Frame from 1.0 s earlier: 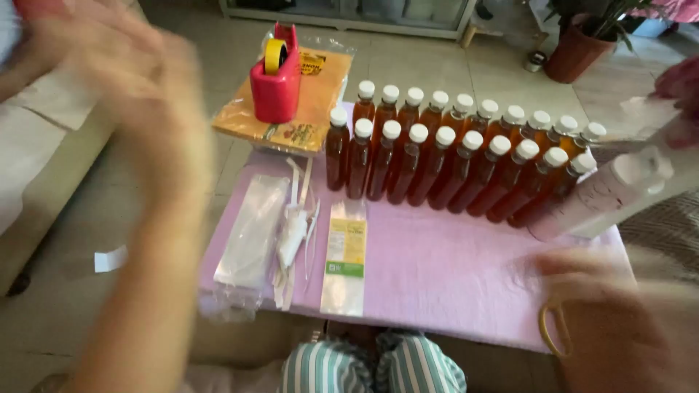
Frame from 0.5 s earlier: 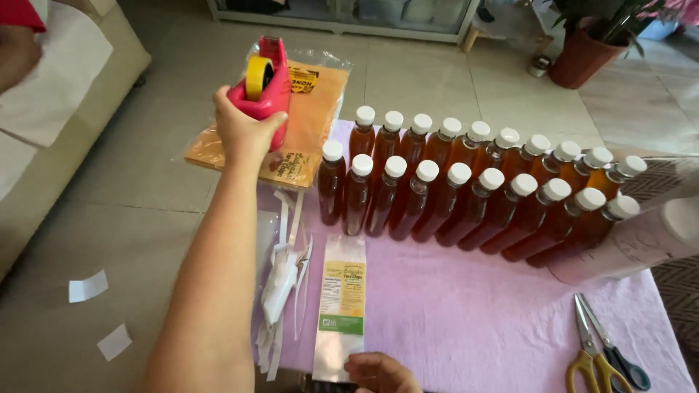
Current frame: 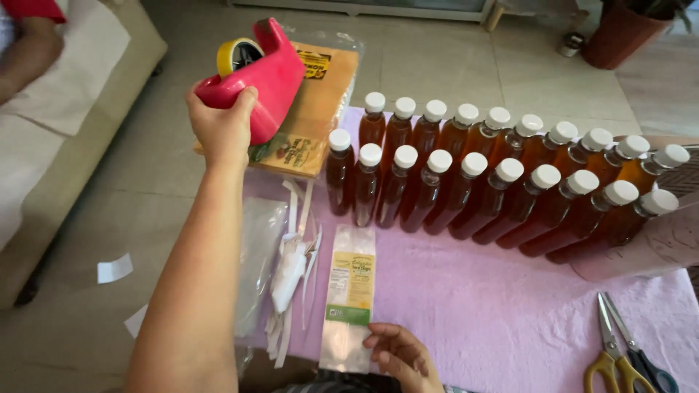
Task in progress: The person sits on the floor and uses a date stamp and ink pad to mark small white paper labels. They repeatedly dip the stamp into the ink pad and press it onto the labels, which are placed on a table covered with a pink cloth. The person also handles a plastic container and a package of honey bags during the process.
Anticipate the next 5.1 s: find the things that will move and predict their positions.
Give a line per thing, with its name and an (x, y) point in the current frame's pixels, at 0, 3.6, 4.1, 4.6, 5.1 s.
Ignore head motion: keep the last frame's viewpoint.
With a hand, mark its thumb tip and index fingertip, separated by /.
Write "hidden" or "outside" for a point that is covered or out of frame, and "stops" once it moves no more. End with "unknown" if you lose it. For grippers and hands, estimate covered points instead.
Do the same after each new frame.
red tape dispenser: (253, 85) (229, 303) stops
plastic pack of brown bags with honey label: (286, 109) (116, 189) (383, 310) (447, 320) (467, 343)
left hand: (250, 89)/(216, 78) outside outside/(250, 353) outside outside
right hand: (380, 354)/(371, 327) outside (499, 344)/(465, 304) (575, 318)/(529, 286) (602, 334)/(550, 303)

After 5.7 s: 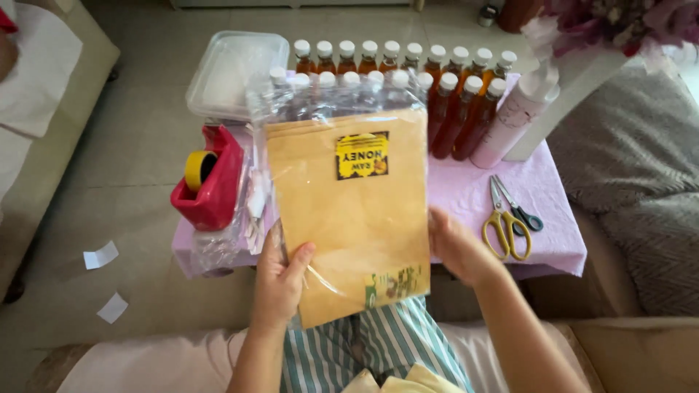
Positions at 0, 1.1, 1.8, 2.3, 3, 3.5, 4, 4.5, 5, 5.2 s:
plastic pack of brown bags with honey label: (347, 210) (400, 262) (377, 272) (392, 264) (372, 265) (478, 234) (512, 223) stops
clear plastic container lid: (236, 73) (236, 73) (236, 73) (236, 73) (236, 73) (236, 73) (236, 73) (236, 73) (237, 64) (237, 39)
left hand: (311, 241)/(296, 206) (316, 257)/(298, 228) (279, 291)/(273, 292) (278, 290)/(255, 246) (318, 254)/(318, 244) (429, 223)/(417, 205) (429, 221)/(423, 198) (267, 121)/(263, 98) (248, 113)/(252, 91) (227, 75)/(223, 61)
right hand: (439, 216)/(410, 197) (482, 241)/(476, 234) (472, 273)/(477, 259) (473, 260)/(469, 242) (503, 265)/(459, 248) (517, 253)/(531, 247) (534, 251)/(524, 272) (399, 272)/(396, 268) (308, 230)/(307, 228) (306, 225)/(306, 223)

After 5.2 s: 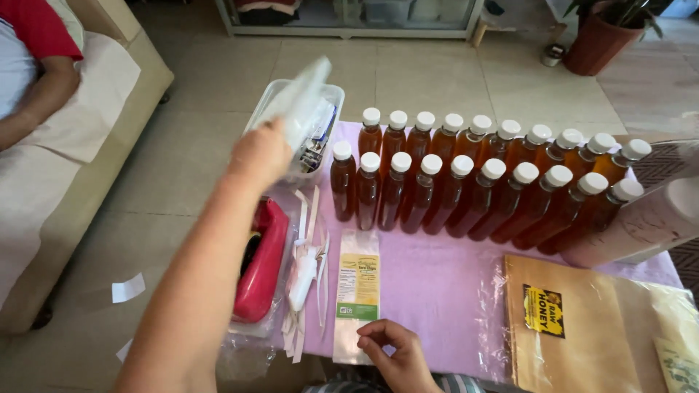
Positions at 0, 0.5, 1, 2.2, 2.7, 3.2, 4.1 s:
clear plastic container lid: (297, 104) (276, 72) (234, 54) hidden hidden (476, 274) (446, 177)
blue-edged white ink pad: hidden hidden hidden hidden (330, 117) (321, 108) (340, 310)
left hand: (280, 143)/(278, 124) (259, 99)/(273, 85) (206, 112)/(189, 84) (319, 156)/(323, 121) (314, 130)/(316, 128) (300, 112)/(298, 109) (283, 328)/(284, 315)

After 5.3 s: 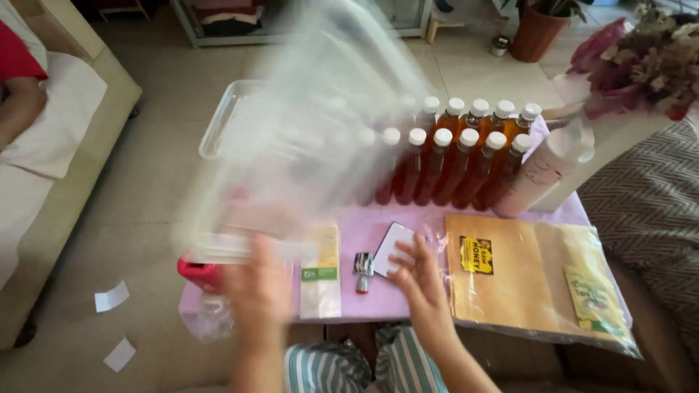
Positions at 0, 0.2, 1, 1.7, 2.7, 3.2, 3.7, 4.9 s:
plastic pack of brown bags with honey label: (533, 278) (533, 278) (533, 278) (533, 278) (567, 274) (445, 279) (170, 76) (235, 124)
clear plastic container lid: (306, 131) (220, 72) (262, 115) (269, 122) (269, 122) (269, 122) (269, 122) hidden
metal date stamp with red tip: (363, 271) (363, 271) (363, 271) (379, 246) (396, 246) stops
yellow and black scissors bunch: hidden hidden hidden hidden hidden hidden (532, 291) (517, 302)
left hand: (268, 252)/(259, 231) (210, 152)/(200, 128) (241, 157)/(242, 129) (367, 266)/(373, 240) (492, 283)/(474, 271) (367, 353)/(363, 325) (191, 153)/(182, 138) (412, 312)/(412, 290)
right hand: (403, 273)/(414, 237) (393, 297)/(396, 272) (391, 289)/(391, 274) (553, 321)/(565, 308) (623, 310)/(628, 316) (508, 350)/(516, 355) (411, 311)/(410, 260) (505, 283)/(514, 279)

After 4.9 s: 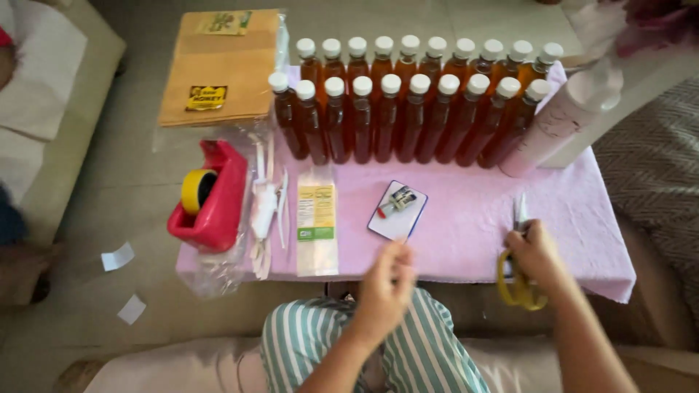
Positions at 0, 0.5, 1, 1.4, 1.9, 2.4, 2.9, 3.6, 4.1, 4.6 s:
blue-edged white ink pad: (398, 212) (398, 212) (398, 212) (398, 212) (402, 214) (388, 219) (382, 193) (389, 187) stops
metal date stamp with red tip: (398, 202) (398, 202) (398, 202) (398, 202) (399, 201) (343, 221) (328, 227) (367, 230) stops
yellow and black scissors bunch: (520, 257) (355, 286) (278, 219) (287, 194) (271, 217) stops
left hand: (410, 266)/(412, 244) (353, 292)/(350, 255) (276, 219)/(266, 200) (291, 216)/(281, 190) (396, 222)/(383, 195) (340, 231)/(343, 229) (331, 244)/(321, 239) (318, 249)/(292, 230) (324, 239)/(295, 223) (223, 203)/(257, 131)
right hand: (509, 237)/(519, 233) (349, 266)/(347, 254) (383, 264)/(377, 246) (405, 261)/(407, 244) (417, 231)/(431, 194) (388, 239)/(416, 199) (374, 219)/(385, 183) (324, 265)/(330, 231) (330, 264)/(337, 232) (382, 319)/(352, 266)

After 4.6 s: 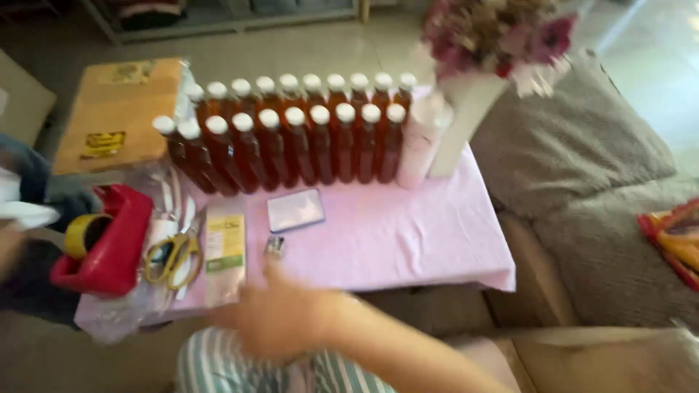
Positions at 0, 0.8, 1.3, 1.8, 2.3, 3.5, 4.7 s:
clear bag with yellow-green label: (225, 249) (225, 249) (225, 249) (225, 249) (225, 249) (225, 249) (365, 248)
left hand: (89, 247)/(122, 176) (240, 273)/(233, 277) (260, 278)/(205, 275) (258, 279)/(206, 271) (252, 278)/(199, 256) (223, 281)/(193, 268) (289, 232)/(281, 206)
right hand: (208, 335)/(197, 291) (331, 386)/(304, 360) (340, 374)/(308, 351) (384, 367)/(354, 338) (365, 366)/(336, 340) (233, 286)/(241, 257) (374, 251)/(381, 227)

